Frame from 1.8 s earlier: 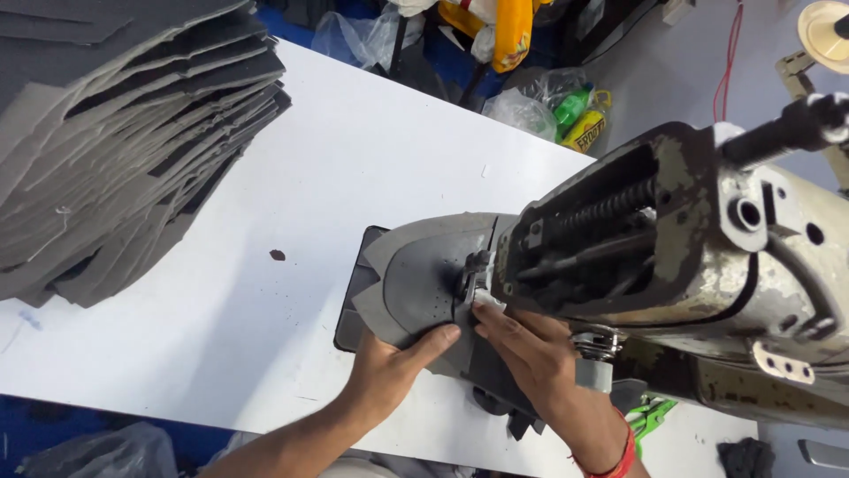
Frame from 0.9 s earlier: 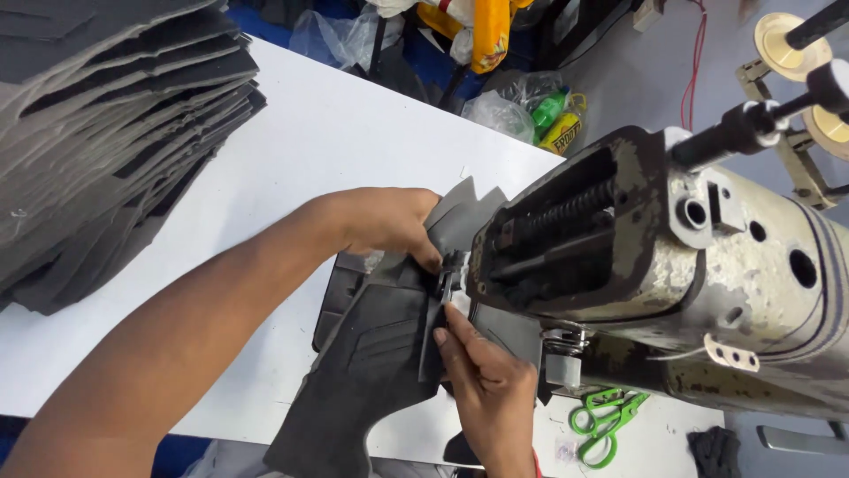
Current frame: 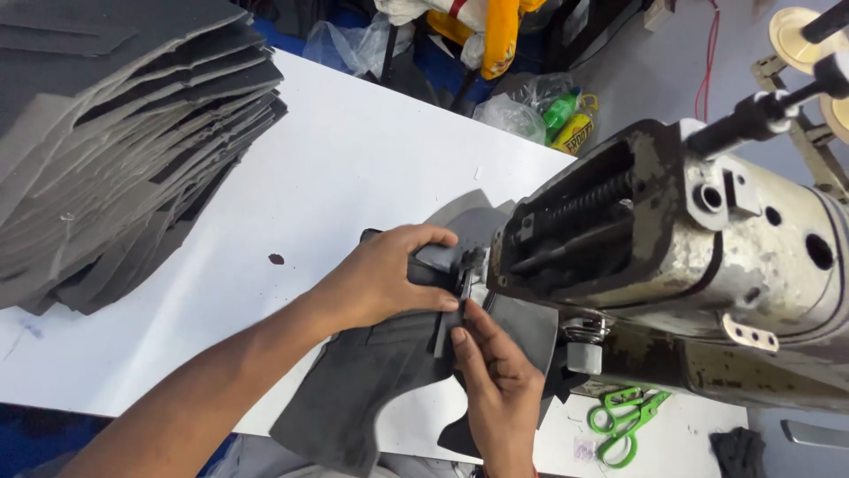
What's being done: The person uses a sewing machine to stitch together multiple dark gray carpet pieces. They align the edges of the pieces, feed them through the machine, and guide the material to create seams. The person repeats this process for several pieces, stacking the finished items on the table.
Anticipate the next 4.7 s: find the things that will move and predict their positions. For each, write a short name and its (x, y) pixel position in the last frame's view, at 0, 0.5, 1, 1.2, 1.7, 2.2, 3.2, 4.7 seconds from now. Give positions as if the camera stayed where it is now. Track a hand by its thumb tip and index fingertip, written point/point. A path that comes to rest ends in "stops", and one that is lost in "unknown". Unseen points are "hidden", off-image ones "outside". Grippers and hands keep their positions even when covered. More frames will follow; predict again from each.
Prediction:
dark gray shoe-upper piece: (431, 325) (437, 311) (444, 294) (451, 285) (407, 282) (413, 284) (438, 338) (442, 292)
left hand: (451, 306)/(451, 244) (441, 294)/(454, 252) (445, 264)/(457, 228) (448, 251)/(457, 217) (376, 324)/(381, 292) (431, 253)/(444, 242) (459, 313)/(442, 295) (430, 306)/(434, 302)
right hand: (459, 339)/(470, 309) (452, 342)/(466, 313) (454, 329)/(466, 304) (460, 327)/(469, 303) (493, 347)/(498, 317) (494, 342)/(491, 316) (458, 372)/(506, 317) (448, 333)/(500, 290)

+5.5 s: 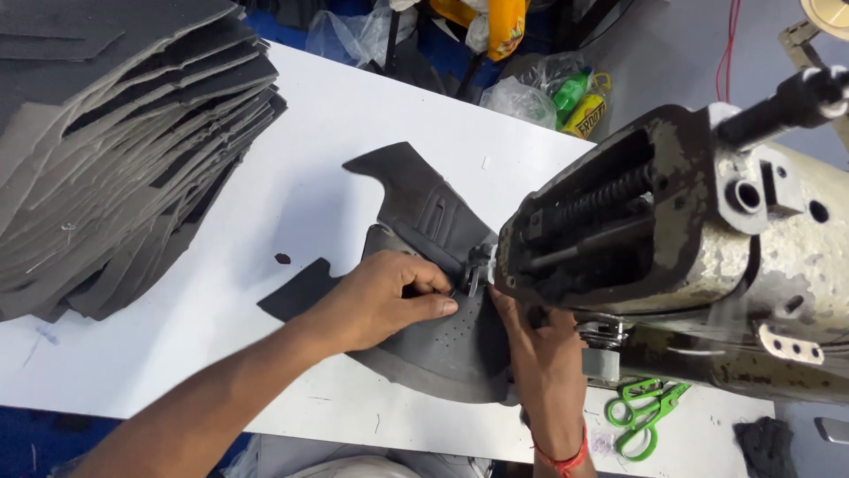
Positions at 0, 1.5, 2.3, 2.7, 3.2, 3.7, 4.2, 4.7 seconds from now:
dark gray shoe-upper piece: (424, 285) (399, 315) (455, 306) (451, 291) (450, 249) (451, 244) (434, 232) (434, 257)
left hand: (454, 312)/(445, 311) (452, 305)/(422, 312) (445, 353)/(452, 301) (453, 335)/(459, 281) (463, 285)/(467, 235) (465, 272)/(469, 240) (459, 260)/(447, 234) (418, 335)/(424, 334)
right hand: (502, 298)/(515, 307) (488, 329)/(501, 299) (497, 396)/(512, 345) (508, 357)/(516, 311) (529, 317)/(527, 294) (526, 294)/(524, 280) (592, 339)/(588, 337) (521, 357)/(542, 358)

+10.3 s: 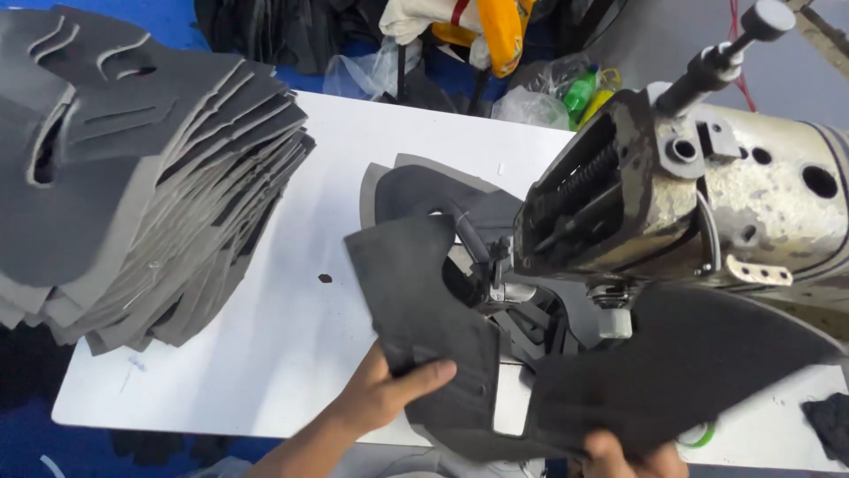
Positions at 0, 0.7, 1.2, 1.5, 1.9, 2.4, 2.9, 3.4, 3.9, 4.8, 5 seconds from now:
dark gray shoe-upper piece: (531, 385) (475, 330) (469, 335) (465, 333) (465, 331) (468, 331) (467, 331) (463, 326) (464, 322) (466, 310) (466, 307)
dark U-shaped trim strip: hidden hidden (500, 385) (491, 371) (494, 387) (495, 392) (495, 389) (486, 368) (486, 353) (487, 333) (488, 332)
left hand: (447, 376)/(453, 346) (444, 346)/(456, 329) (454, 374)/(464, 353) (452, 375)/(459, 356) (468, 393)/(469, 361) (473, 389)/(470, 358) (472, 382)/(471, 356) (475, 378)/(473, 354) (472, 374)/(476, 362) (476, 352)/(481, 339) (477, 349)/(480, 332)

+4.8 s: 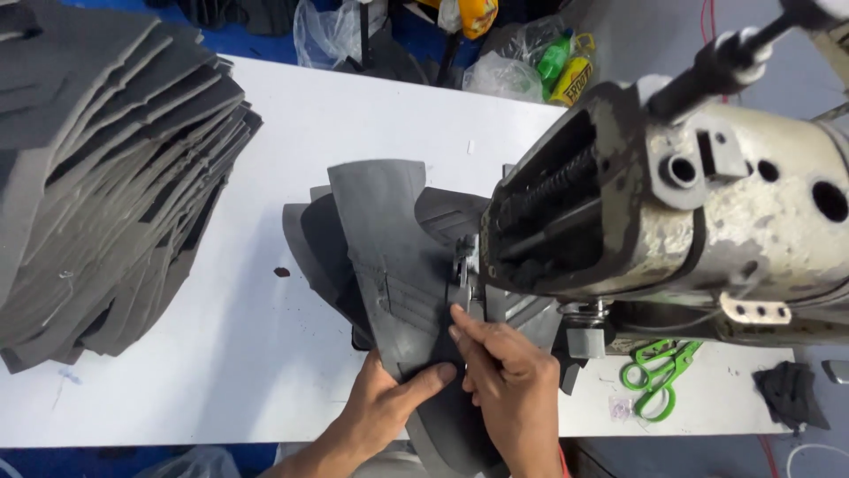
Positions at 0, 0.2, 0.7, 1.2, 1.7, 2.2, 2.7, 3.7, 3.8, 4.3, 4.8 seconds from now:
dark gray shoe-upper piece: (325, 252) (325, 252) (335, 255) (391, 69) hidden hidden hidden hidden hidden hidden hidden
dark gray shoe-upper piece: (438, 316) (439, 313) (442, 315) (447, 303) (433, 311) (434, 311) (445, 280) (464, 255) (471, 252) (457, 273) (459, 283)
dark U-shaped trim strip: (459, 345) (460, 344) (465, 338) (464, 334) (453, 335) (460, 331) (468, 299) (466, 278) (466, 273) (464, 275) (465, 284)
left hand: (448, 366)/(453, 350) (448, 363)/(453, 342) (455, 346)/(456, 325) (454, 345)/(458, 323) (443, 344)/(448, 325) (447, 341)/(451, 319) (457, 301)/(460, 283) (458, 264)/(442, 190) (462, 256)/(469, 191) (461, 257)/(506, 219) (375, 297)/(424, 282)
right hand: (456, 337)/(454, 305) (458, 332)/(455, 303) (523, 314)/(528, 292) (436, 43)/(468, 13) (510, 306)/(503, 280) (492, 333)/(455, 296) (487, 323)/(488, 292) (478, 311)/(482, 288) (475, 309)/(481, 286) (480, 311)/(495, 268) (496, 332)/(483, 297)

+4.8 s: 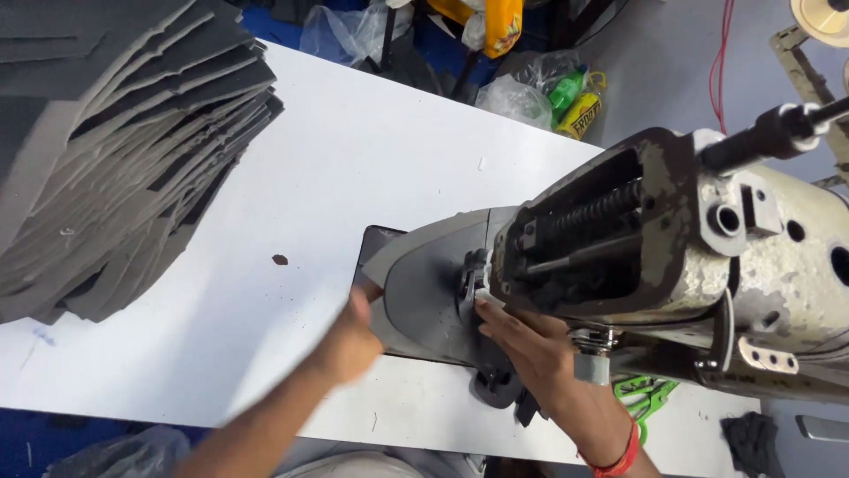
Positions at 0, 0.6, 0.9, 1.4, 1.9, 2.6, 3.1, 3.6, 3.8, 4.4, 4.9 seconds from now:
dark gray shoe-upper piece: (458, 285) (459, 316) (466, 324) (438, 327) (436, 337) (434, 314) (446, 293) (431, 275) (411, 293) (422, 335) (430, 341)
dark U-shaped trim strip: (464, 287) (459, 302) (461, 298) (459, 301) (453, 306) (450, 276) (457, 242) (418, 214) (369, 274) (417, 306) (434, 351)
left hand: (375, 287)/(422, 280) (448, 320)/(447, 313) (456, 289)/(450, 273) (464, 265)/(469, 229) (452, 321)/(444, 269) (447, 313)/(441, 248) (444, 287)/(440, 216) (420, 282)/(412, 252) (404, 361)/(411, 343) (430, 315)/(428, 281) (446, 336)/(441, 304)
right hand: (488, 337)/(480, 301) (477, 335)/(471, 304) (479, 330)/(479, 301) (467, 334)/(469, 303) (470, 336)/(472, 305) (449, 340)/(462, 307) (458, 329)/(467, 302) (505, 343)/(510, 316) (543, 357)/(569, 329) (546, 349)/(609, 317) (449, 384)/(496, 326)

